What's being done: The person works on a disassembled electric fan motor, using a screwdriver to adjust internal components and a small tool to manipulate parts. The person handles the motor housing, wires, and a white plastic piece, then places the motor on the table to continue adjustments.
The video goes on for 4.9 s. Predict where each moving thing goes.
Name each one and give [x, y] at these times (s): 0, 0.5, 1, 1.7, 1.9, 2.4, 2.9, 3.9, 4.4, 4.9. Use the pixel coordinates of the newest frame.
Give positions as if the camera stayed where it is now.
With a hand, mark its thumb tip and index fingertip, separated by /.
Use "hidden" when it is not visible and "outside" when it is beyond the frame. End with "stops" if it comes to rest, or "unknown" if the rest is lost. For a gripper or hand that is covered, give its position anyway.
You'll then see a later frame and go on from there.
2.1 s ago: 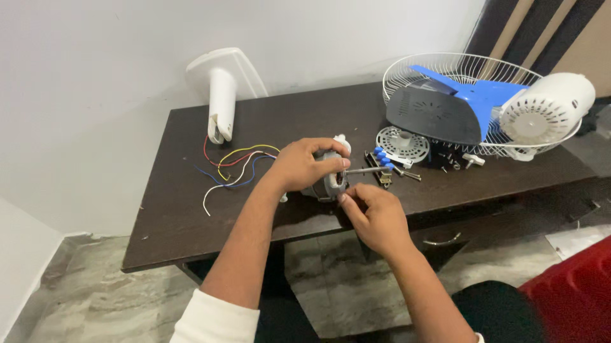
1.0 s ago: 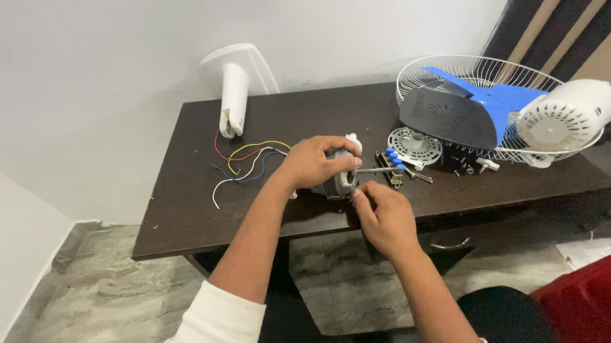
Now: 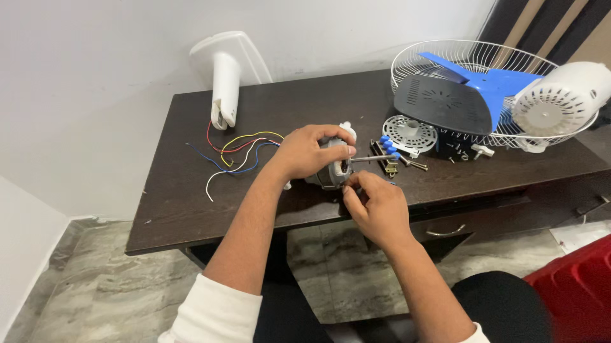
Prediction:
gray fan motor with shaft: [331, 165] [328, 163] [331, 166] [331, 168] [330, 169] [331, 167] [331, 167] [333, 183] stops
small blue screwdriver: hidden hidden hidden [357, 197] [359, 216] [360, 195] [360, 192] [360, 220] [352, 214] [351, 216]
left hand: [350, 153]/[348, 145] [350, 154]/[347, 144] [348, 156]/[346, 144] [348, 160]/[345, 151] [350, 161]/[347, 150] [349, 162]/[346, 151] [350, 162]/[346, 150] [353, 178]/[356, 166] stops
right hand: [347, 190]/[350, 188] [343, 187]/[348, 187] [353, 186]/[354, 186] [367, 215]/[366, 198] [366, 221]/[371, 211] [371, 196]/[371, 195] [370, 197]/[367, 188] [371, 224]/[364, 217] [361, 226]/[357, 210] [363, 225]/[357, 214]

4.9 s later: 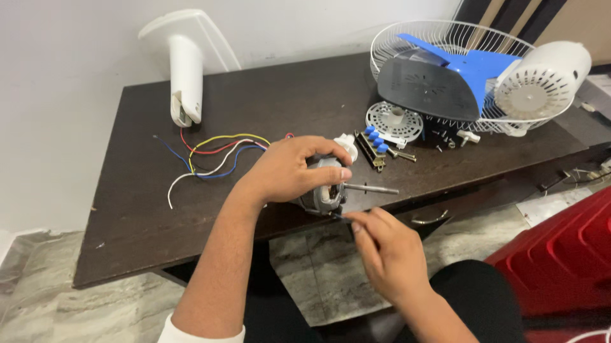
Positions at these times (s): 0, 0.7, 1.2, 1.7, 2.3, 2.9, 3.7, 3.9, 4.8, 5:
gray fan motor with shaft: [323, 185] [325, 183] [323, 186] [328, 189] [330, 201] [333, 199] [328, 197] stops
small blue screwdriver: [345, 218] [346, 217] [345, 216] [352, 223] [350, 233] [332, 226] stops
left hand: [345, 174]/[345, 161] [345, 174]/[343, 161] [347, 173]/[346, 157] [346, 186]/[345, 168] [350, 205]/[360, 155] [357, 203]/[355, 175] [354, 203]/[350, 176] stops
right hand: [358, 227]/[351, 215] [356, 223]/[352, 214] [350, 219]/[354, 215] [351, 227]/[351, 221] [346, 235]/[347, 229] [345, 225]/[336, 229] [345, 224]/[339, 227] [343, 226]/[338, 230] [342, 228]/[337, 228] [341, 224]/[340, 225]

